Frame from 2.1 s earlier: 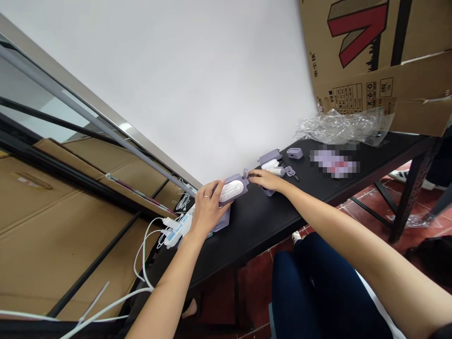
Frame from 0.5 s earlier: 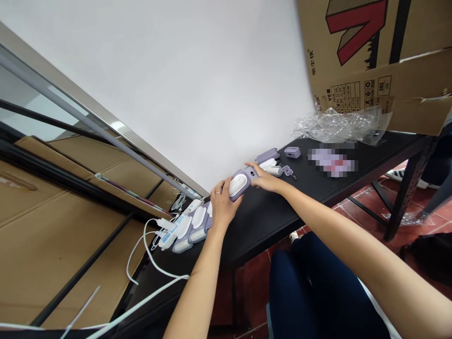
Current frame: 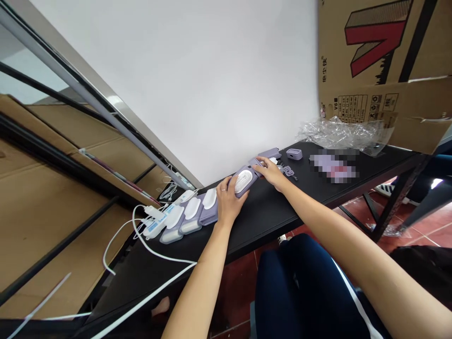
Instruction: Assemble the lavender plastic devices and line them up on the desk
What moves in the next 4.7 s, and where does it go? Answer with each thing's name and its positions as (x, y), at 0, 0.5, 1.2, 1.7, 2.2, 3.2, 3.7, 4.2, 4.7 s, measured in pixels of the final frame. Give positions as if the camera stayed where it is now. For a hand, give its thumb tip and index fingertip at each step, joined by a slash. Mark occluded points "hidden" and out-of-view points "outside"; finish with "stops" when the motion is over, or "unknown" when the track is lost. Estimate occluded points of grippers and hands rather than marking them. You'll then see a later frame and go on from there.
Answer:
lavender device with white oval brush: (244, 181) (245, 180) (244, 181) (244, 181) (244, 181) (239, 191) (229, 187) (228, 186) (224, 195)
lavender end cap: (254, 167) (256, 166) (256, 167) (255, 166) (254, 168) (241, 178) (233, 180) stops
small white roller: (277, 170) (277, 170) (277, 170) (277, 170) (277, 170) (277, 170) (272, 171) (267, 172) (261, 181)
left hand: (245, 191)/(237, 177) (245, 190)/(239, 177) (245, 191)/(237, 178) (246, 191)/(238, 178) (246, 192)/(238, 177) (227, 187)/(233, 182) (241, 190)/(245, 193) (242, 189)/(245, 187) (267, 186)/(261, 174)
right hand: (252, 165)/(254, 159) (253, 166)/(254, 158) (252, 165)/(253, 157) (250, 167)/(251, 160) (249, 169)/(249, 163) (255, 194)/(243, 184) (262, 177)/(258, 175) (270, 176)/(271, 169) (263, 171)/(260, 170)

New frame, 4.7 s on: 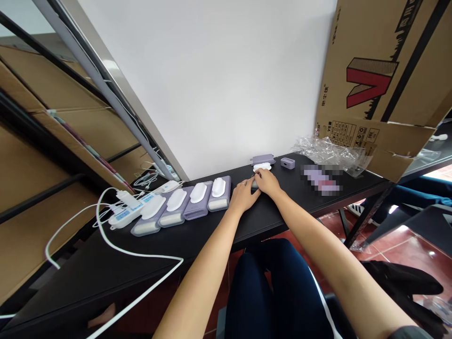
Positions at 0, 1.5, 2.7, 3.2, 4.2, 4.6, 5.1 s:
lavender device body with keyhole slots: (263, 160) (256, 155) (228, 174) (232, 175) (241, 178) (238, 177) (246, 187)
small white roller: (255, 184) (243, 187) stops
left hand: (259, 189)/(254, 177) (247, 174)/(244, 167) (222, 167)/(228, 166) (226, 168)/(233, 168) (231, 169)/(241, 173) (232, 170)/(238, 173) (243, 181)/(237, 174)
right hand: (257, 175)/(254, 173) (260, 148)/(252, 155) (247, 182)/(245, 173) (273, 169)/(276, 166) (265, 172)/(265, 172) (260, 178)/(262, 178) (263, 176)/(266, 176)

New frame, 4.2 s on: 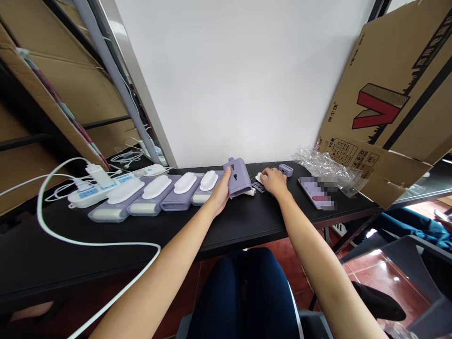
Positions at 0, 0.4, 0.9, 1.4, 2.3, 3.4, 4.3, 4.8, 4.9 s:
lavender device body with keyhole slots: (238, 177) (235, 176) (240, 187) (241, 188) (242, 187) (238, 183) (218, 172) (214, 170) (214, 170)
small white roller: (251, 191) (251, 191) (251, 191) (251, 191) (251, 191) (254, 168) (245, 173) (231, 180) (230, 180)
left hand: (229, 166)/(238, 172) (230, 166)/(235, 170) (238, 180)/(233, 172) (240, 179)/(241, 174) (244, 186)/(245, 181) (244, 188)/(235, 172) (211, 174)/(213, 162) (205, 174)/(207, 161) (205, 174)/(206, 162)
right hand: (262, 175)/(262, 176) (256, 181)/(257, 181) (260, 179)/(263, 179) (258, 181)/(265, 182) (262, 178)/(264, 178) (254, 171)/(257, 169) (244, 174)/(245, 176) (233, 181)/(236, 180) (233, 181)/(235, 181)

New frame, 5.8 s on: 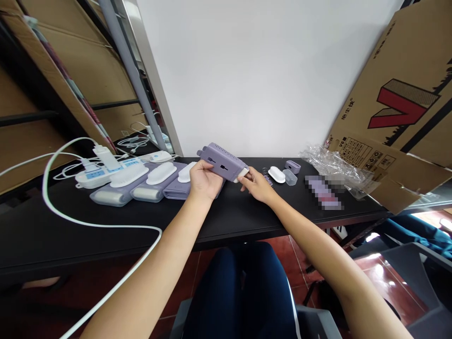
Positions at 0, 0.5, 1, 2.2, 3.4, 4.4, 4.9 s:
lavender device body with keyhole slots: (222, 162) (224, 162) (221, 161) (220, 160) (235, 172) (240, 172) (241, 171)
translucent plastic cover: (290, 177) (290, 177) (290, 177) (243, 176) (238, 189) (242, 189) (243, 189)
left hand: (213, 164)/(209, 154) (214, 164)/(210, 154) (209, 164)/(205, 154) (208, 163)/(204, 154) (226, 171)/(226, 155) (237, 179)/(236, 160) (238, 180)/(236, 166)
right hand: (238, 178)/(239, 176) (238, 179)/(236, 172) (264, 163)/(262, 171) (246, 177)/(246, 164) (242, 192)/(242, 181) (243, 178)/(243, 170) (244, 177)/(243, 170)

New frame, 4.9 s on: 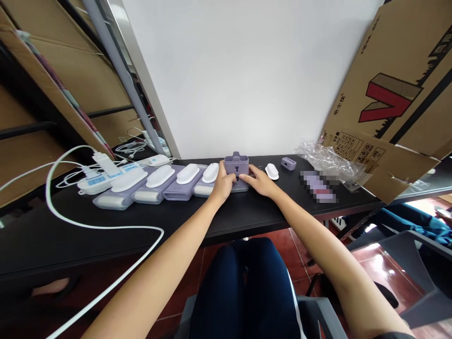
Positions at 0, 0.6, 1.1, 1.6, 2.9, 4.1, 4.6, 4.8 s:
lavender device body with keyhole slots: (237, 170) (242, 169) (241, 180) (245, 182) (246, 177) (232, 179) stops
translucent plastic cover: (239, 187) (243, 187) (243, 193) (245, 194) (246, 186) (224, 159) stops
white oval brush: (272, 171) (272, 171) (272, 171) (270, 169) (253, 169) (245, 185) (244, 179) (243, 179)
left hand: (234, 179)/(232, 165) (241, 174)/(238, 162) (240, 173)/(232, 161) (244, 170)/(244, 164) (253, 187)/(244, 166) (224, 158)/(224, 158) stops
right hand: (240, 176)/(239, 169) (241, 178)/(244, 162) (245, 176)/(245, 172) (270, 174)/(269, 168) (251, 172)/(252, 166) (241, 177)/(244, 173) (241, 176)/(243, 170) (240, 178)/(241, 170)

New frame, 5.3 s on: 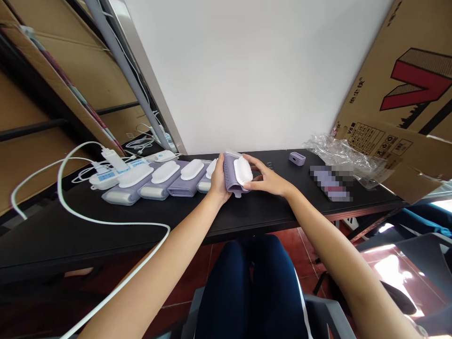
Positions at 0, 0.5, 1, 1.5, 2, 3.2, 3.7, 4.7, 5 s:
lavender device body with keyhole slots: (234, 173) (240, 174) (240, 174) (241, 177) (248, 174) (255, 171) stops
translucent plastic cover: (232, 154) (240, 155) (242, 155) (244, 156) (248, 159) (256, 156) hidden hidden hidden
white oval brush: (243, 171) (243, 174) (243, 173) (243, 176) (249, 169) (254, 158) stops
small lavender insert with metal pins: hidden hidden hidden hidden hidden (275, 158) (253, 165) stops
left hand: (222, 151)/(236, 157) (239, 157)/(243, 161) (238, 156)/(246, 161) (242, 158)/(249, 162) (248, 167)/(246, 159) (249, 168)/(250, 164) (248, 165)/(245, 166) (249, 168)/(252, 162) (249, 169)/(252, 162)
right hand: (245, 187)/(242, 155) (242, 193)/(242, 159) (242, 191)/(243, 160) (241, 193)/(244, 155) (248, 178)/(249, 158) (276, 160)/(277, 163) (260, 164)/(260, 164) (252, 169)/(253, 169) (252, 170)/(252, 171)

